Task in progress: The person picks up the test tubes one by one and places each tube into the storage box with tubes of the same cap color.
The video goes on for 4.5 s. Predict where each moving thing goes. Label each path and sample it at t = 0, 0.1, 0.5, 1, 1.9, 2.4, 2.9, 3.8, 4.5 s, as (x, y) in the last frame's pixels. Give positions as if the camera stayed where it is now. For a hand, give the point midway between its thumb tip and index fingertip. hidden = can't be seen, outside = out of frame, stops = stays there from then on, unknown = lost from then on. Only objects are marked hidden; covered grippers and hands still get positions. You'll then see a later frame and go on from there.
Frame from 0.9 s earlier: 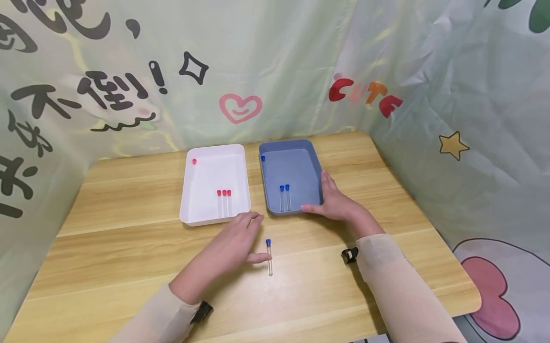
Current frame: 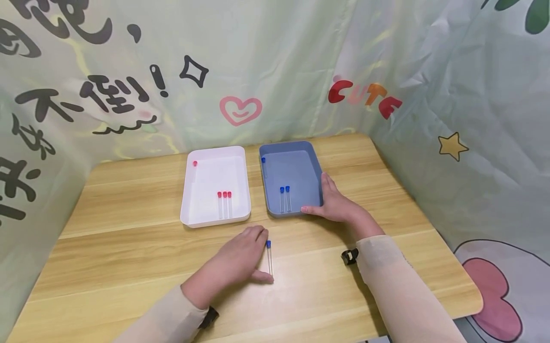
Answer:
clear test tube with blue cap: (270, 258) (270, 258) (270, 258) (270, 258) (266, 255) (268, 252) (274, 237) (281, 218) (285, 203)
left hand: (274, 256) (275, 255) (277, 258) (276, 259) (273, 255) (275, 254) (281, 239) (288, 220) (293, 204)

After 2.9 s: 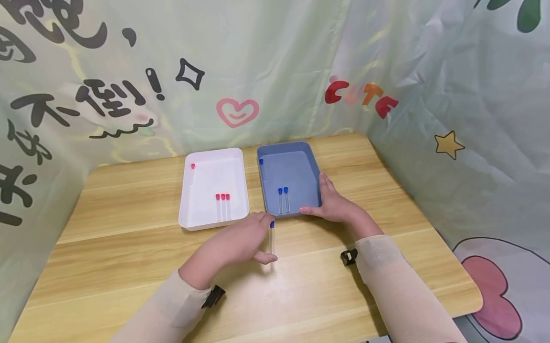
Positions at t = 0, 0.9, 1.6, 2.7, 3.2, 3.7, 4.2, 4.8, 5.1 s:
clear test tube with blue cap: (272, 238) (279, 220) (283, 204) (288, 196) (290, 198) (289, 199) hidden hidden hidden
left hand: (279, 240) (286, 221) (291, 205) (295, 196) stops

